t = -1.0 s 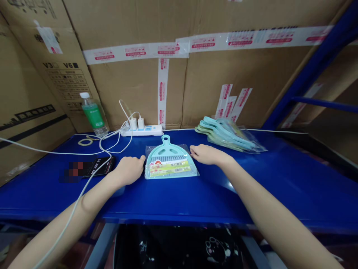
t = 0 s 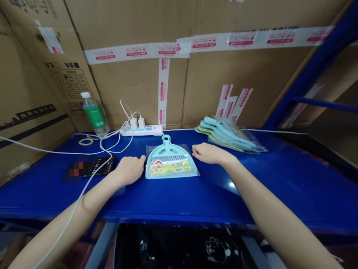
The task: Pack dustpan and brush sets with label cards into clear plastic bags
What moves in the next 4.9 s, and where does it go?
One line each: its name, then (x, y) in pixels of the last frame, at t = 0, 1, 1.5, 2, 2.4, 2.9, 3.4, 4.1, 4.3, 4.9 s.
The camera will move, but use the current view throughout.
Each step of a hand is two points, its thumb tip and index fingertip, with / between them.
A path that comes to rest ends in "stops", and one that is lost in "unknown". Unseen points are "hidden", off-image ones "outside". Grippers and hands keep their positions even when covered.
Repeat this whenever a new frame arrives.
light blue dustpan: (171, 159) (171, 159) (167, 158) (165, 160) (163, 159) stops
light blue hand brush: (168, 152) (168, 153) (161, 152) (160, 154) (156, 154) stops
stack of bagged dustpan sets: (229, 136) (229, 136) (226, 134) (210, 137) (196, 140) (191, 140) (198, 140) stops
left hand: (140, 164)/(140, 164) (146, 163)/(155, 161) (156, 174)/(155, 176) (158, 179)/(157, 178) (158, 178)/(160, 176) (165, 180)/(160, 179) stops
right hand: (194, 153)/(194, 158) (189, 145)/(184, 147) (236, 128)/(234, 127) (213, 135)/(211, 132) (202, 140)/(201, 135) (192, 136)/(196, 143) (182, 146)/(189, 152) (174, 160)/(178, 163) stops

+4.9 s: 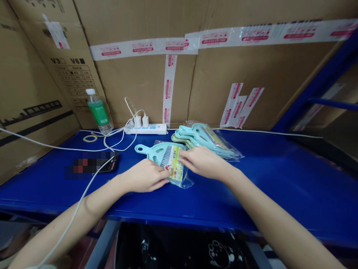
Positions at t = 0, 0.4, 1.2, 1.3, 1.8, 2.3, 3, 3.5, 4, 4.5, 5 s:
stack of bagged dustpan sets: (205, 140) (205, 140) (205, 140) (205, 140) (205, 140) (205, 140) (205, 140) (205, 140) (206, 141) (214, 140) (231, 140)
right hand: (179, 160)/(183, 163) (180, 160)/(184, 164) (183, 159)/(187, 163) (183, 159)/(187, 163) (184, 159)/(186, 162) (186, 159)/(185, 163) (187, 159)/(185, 164) (183, 159)/(185, 164) (185, 148)/(181, 138) (198, 145)/(185, 130) (213, 139)/(204, 125)

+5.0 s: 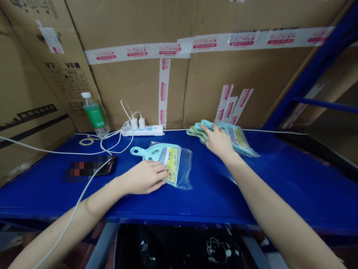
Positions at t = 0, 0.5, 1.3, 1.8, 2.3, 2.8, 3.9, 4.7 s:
light blue dustpan: (162, 159) (160, 160) (160, 160) (163, 165) (162, 168) (163, 167) (181, 144) (175, 161)
light blue hand brush: (156, 154) (154, 156) (154, 157) (158, 160) (158, 166) (159, 165) (176, 143) (166, 160)
colourful label card: (173, 164) (171, 165) (174, 164) (167, 138) (158, 141) stops
clear plastic bag: (175, 164) (174, 166) (173, 167) (176, 170) (170, 173) (170, 173) (103, 106) (99, 152)
left hand: (164, 181)/(164, 179) (165, 183)/(163, 184) (167, 183)/(162, 184) (171, 193)/(163, 191) (147, 156)/(145, 156) (146, 154)/(148, 149) (114, 136)/(121, 144) (153, 161)/(154, 154)
right hand: (207, 139)/(198, 125) (184, 151)/(183, 152) (176, 162)/(177, 162) (171, 136)/(166, 136) (169, 139)/(166, 140) (179, 156)/(176, 143) (192, 138)/(199, 124) (166, 170)/(170, 169)

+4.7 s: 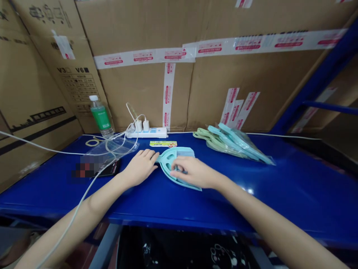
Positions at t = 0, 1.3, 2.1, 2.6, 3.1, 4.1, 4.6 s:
light blue dustpan: (179, 164) (211, 158) (178, 138) (185, 136) (182, 135) (181, 132) (181, 132)
light blue hand brush: (171, 163) (197, 161) (210, 169) (210, 163) (214, 177) stops
light blue dustpan: hidden hidden hidden hidden hidden (238, 139) (184, 155)
light blue hand brush: hidden hidden hidden hidden hidden (234, 134) (179, 158)
clear plastic bag: hidden hidden hidden hidden hidden (245, 145) (192, 163)
left hand: (157, 163)/(158, 156) (182, 163)/(184, 157) (161, 136)/(163, 131) (168, 133)/(173, 131) (164, 131)/(169, 131) (167, 159)/(174, 158) (175, 158)/(171, 148)
right hand: (171, 173)/(174, 172) (189, 169)/(199, 174) (201, 173)/(211, 185) (204, 170)/(207, 171) (214, 138)/(216, 126) (228, 131)/(222, 132) (184, 155)/(177, 155)

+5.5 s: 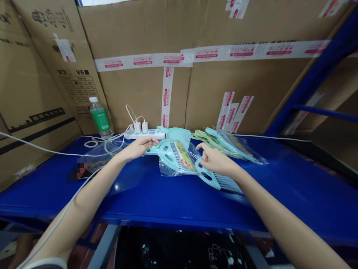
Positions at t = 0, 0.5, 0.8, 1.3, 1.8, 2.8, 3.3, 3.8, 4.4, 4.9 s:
light blue dustpan: (175, 157) (171, 157) (170, 155) (169, 157) (170, 155) (171, 177) (171, 184) (166, 171) (168, 152) (184, 141)
light blue hand brush: (169, 155) (167, 155) (165, 153) (165, 155) (166, 154) (166, 174) (166, 180) (162, 167) (163, 151) (179, 141)
colourful label card: (184, 156) (180, 157) (178, 155) (179, 158) (169, 151) (158, 144) (163, 146) stops
clear plastic bag: (179, 161) (172, 163) (170, 161) (171, 164) (169, 164) (171, 185) (174, 191) (169, 179) (153, 164) (126, 156)
left hand: (153, 145)/(159, 146) (155, 144)/(157, 148) (154, 143)/(156, 146) (154, 144)/(155, 148) (152, 142)/(154, 146) (158, 155)/(150, 160) (164, 159)/(154, 166) (157, 152)/(151, 156) (150, 139)/(146, 147) unknown
right hand: (203, 162)/(194, 152) (189, 156)/(190, 159) (186, 155)/(189, 158) (187, 155)/(191, 161) unknown

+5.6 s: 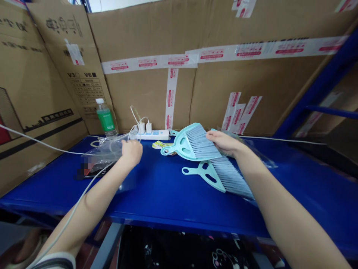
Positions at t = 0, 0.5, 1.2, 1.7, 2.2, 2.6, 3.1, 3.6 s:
light blue dustpan: (194, 143) (196, 139) (191, 143) (182, 142) (177, 133) (185, 138) (192, 138) (193, 139)
light blue hand brush: (189, 143) (191, 139) (186, 143) (178, 142) (180, 145) (203, 163) (206, 159) (214, 167)
left hand: (142, 149)/(141, 149) (166, 157)/(168, 150) (165, 137)/(168, 136) (170, 148)/(170, 139) (165, 142)/(165, 132) (169, 136)/(170, 132) (176, 133)/(185, 132) (177, 136)/(183, 132)
right hand: (202, 136)/(204, 138) (205, 134)/(207, 136) (196, 139)/(193, 141) (181, 145)/(183, 147) (179, 146)/(184, 150) (199, 171)/(204, 174) (202, 170)/(208, 171) (213, 144)/(218, 131)

